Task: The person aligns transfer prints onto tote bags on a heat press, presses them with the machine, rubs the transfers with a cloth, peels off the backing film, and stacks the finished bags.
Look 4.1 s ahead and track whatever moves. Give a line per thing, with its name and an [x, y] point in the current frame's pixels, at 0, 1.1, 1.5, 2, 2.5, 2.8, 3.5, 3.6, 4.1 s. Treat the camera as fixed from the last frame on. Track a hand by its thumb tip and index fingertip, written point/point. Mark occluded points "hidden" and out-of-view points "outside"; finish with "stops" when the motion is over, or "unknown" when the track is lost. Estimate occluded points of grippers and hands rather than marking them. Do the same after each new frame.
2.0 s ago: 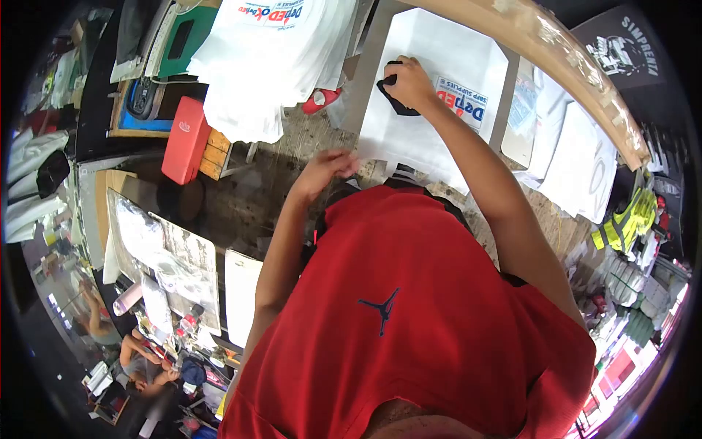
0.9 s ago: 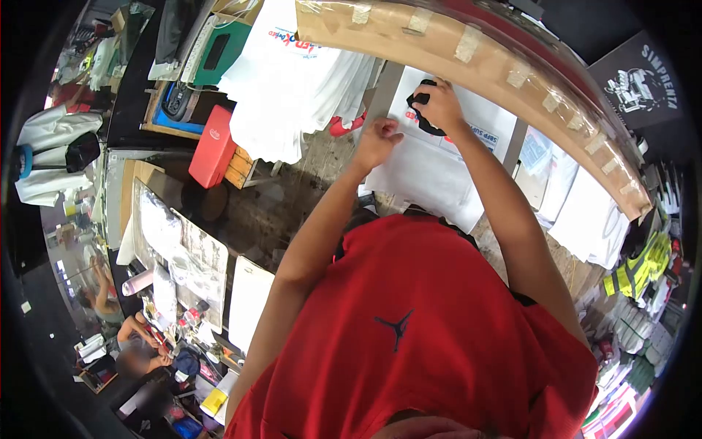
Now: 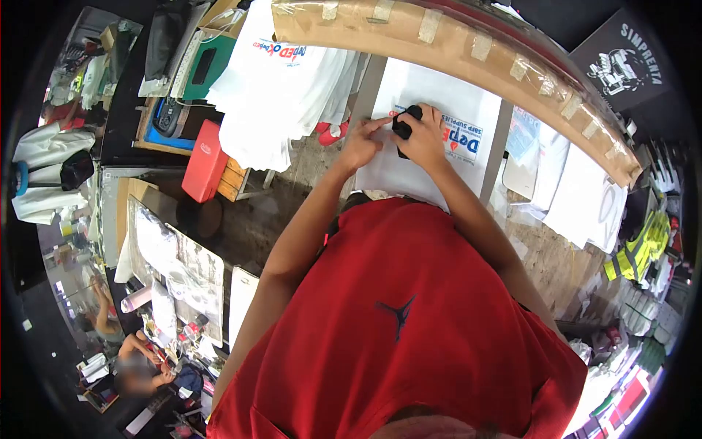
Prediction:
black cloth: [407, 127] [484, 145] [526, 210] [509, 279] [534, 181] [533, 173] stops
white tote bag: [428, 132] [428, 132] [428, 132] [428, 132] [428, 132] [428, 132] [407, 133] [392, 123] [255, 64]
clear backing film: [444, 132] [439, 133] [510, 165] [502, 238] hidden hidden hidden hidden hidden
left hand: [380, 145]/[388, 118] [378, 141]/[385, 123] [395, 138]/[396, 117] [495, 176]/[494, 137] [416, 122]/[389, 96] [342, 172]/[349, 171] [342, 132]/[342, 142] [315, 117]/[317, 126] [199, 93]/[201, 99]
right hand: [394, 133]/[402, 116] [483, 128]/[491, 125] [535, 190]/[534, 191] [514, 260]/[512, 262] [540, 166]/[548, 165] [524, 182]/[524, 182] [433, 200]/[424, 202] [404, 188]/[400, 194] [272, 97]/[275, 98]

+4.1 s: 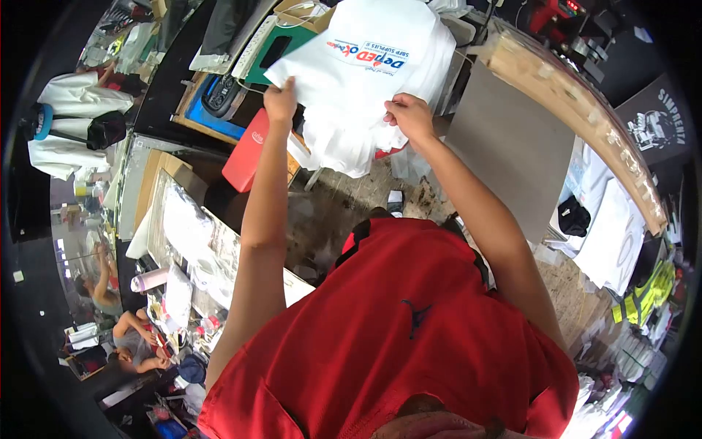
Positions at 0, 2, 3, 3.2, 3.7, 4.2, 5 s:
white tote bag: [609, 236] [609, 236] [610, 242] [625, 258] [608, 303] [594, 304] [571, 210]
left hand: [293, 75]/[291, 83] [403, 261]/[404, 264] [478, 262]/[473, 256] [549, 275]/[539, 273] [592, 268]/[589, 269] [604, 304]/[606, 304] [519, 189]/[514, 183]
right hand: [387, 102]/[387, 104] [593, 203]/[595, 201] [598, 259]/[596, 262] [625, 273]/[620, 272] [592, 333]/[590, 330] [546, 323]/[542, 316] [575, 237]/[574, 229]

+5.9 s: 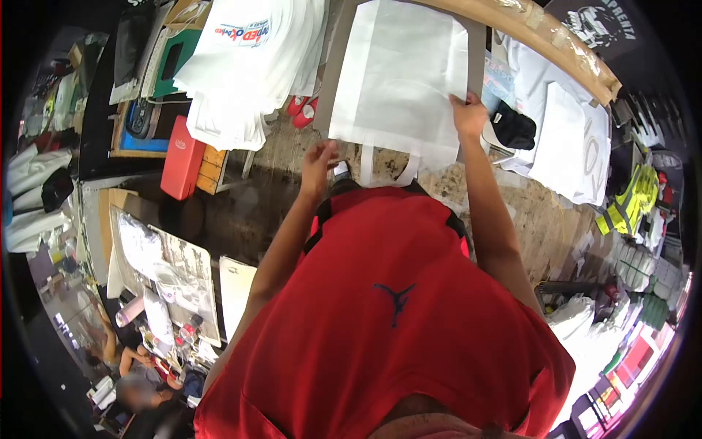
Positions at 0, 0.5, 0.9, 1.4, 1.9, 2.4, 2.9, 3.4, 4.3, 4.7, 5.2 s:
red heat press upper platen with handle: [526, 20] [526, 20] [526, 20] [526, 20] [526, 20] [526, 20] [526, 20] [526, 20] [526, 20] [526, 20] [408, 58]
left hand: [336, 146]/[338, 144] [333, 125]/[332, 132] [334, 127]/[330, 133] [429, 118]/[425, 85] [430, 120]/[442, 74] [438, 62]/[417, 50] [374, 91]/[345, 64] [397, 130]/[383, 96] [426, 118]/[424, 90] [422, 115]/[431, 84] [316, 158]/[320, 159]
right hand: [451, 95]/[461, 91] [459, 100]/[468, 99] [459, 99]/[465, 100] [460, 100]/[465, 100] [465, 101]/[461, 95] [411, 104]/[425, 81] [411, 55]/[422, 32] [409, 36]/[423, 20] [504, 234]/[487, 202] unknown

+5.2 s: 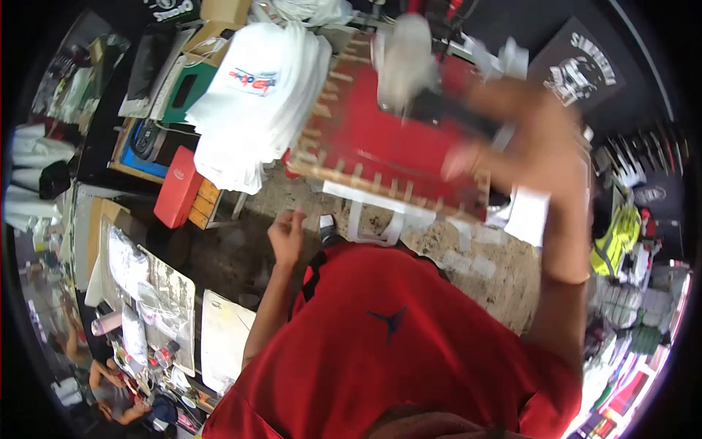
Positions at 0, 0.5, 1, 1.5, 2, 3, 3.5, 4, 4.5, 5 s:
logo transfer sheet: [479, 144] [479, 144] [479, 144] [479, 144] [473, 134] [480, 237] [424, 252] [427, 237] [425, 240] [422, 268]
red heat press upper platen with handle: [395, 126] [389, 116] [400, 124] [407, 122] [397, 127] [388, 142] [411, 79] stops
left hand: [308, 209]/[311, 211] [421, 178]/[426, 137] [412, 190]/[416, 149] [421, 172]/[417, 156] [408, 169]/[414, 161] [391, 166]/[395, 164] [319, 208]/[321, 211] [328, 190]/[328, 192] [325, 191]/[327, 189] [344, 222]/[343, 216]
right hand: [462, 135]/[474, 107] [396, 175]/[393, 155] [398, 184]/[397, 166] [448, 159]/[451, 157] [487, 136]/[499, 142] [502, 248]/[501, 249] [434, 249]/[426, 243] [432, 214]/[428, 217] [431, 219]/[429, 220] [428, 267]/[425, 252]

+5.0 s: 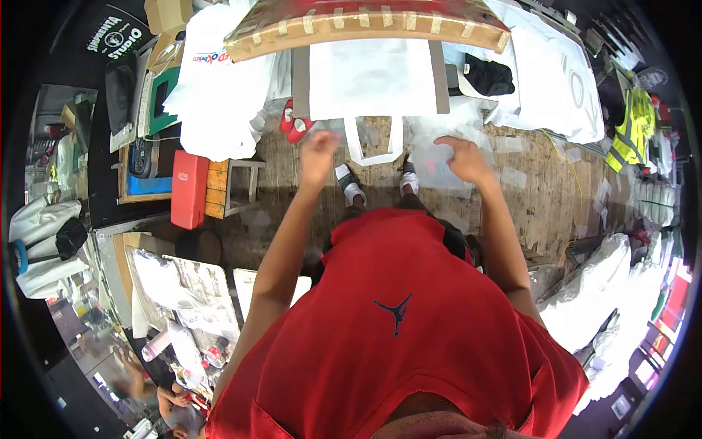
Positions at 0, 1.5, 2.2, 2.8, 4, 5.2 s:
logo transfer sheet: [441, 162] [368, 36] stops
left hand: [341, 137]/[338, 133] [378, 72]/[373, 51] [361, 59]/[343, 39] [311, 81]/[303, 83] [383, 63]/[368, 38] [385, 67]/[377, 41]
right hand: [447, 160]/[437, 145] [411, 40]/[411, 38] stops

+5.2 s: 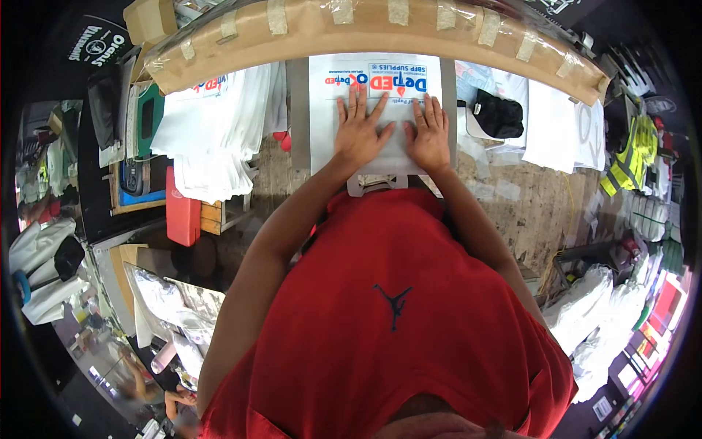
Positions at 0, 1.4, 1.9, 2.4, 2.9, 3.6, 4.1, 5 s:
left hand: [394, 123]/[388, 92] [409, 96]/[417, 74] [400, 96]/[403, 70] [398, 99]/[400, 70] [404, 95]/[411, 71] [398, 99]/[399, 71] [392, 93]/[394, 69] unknown

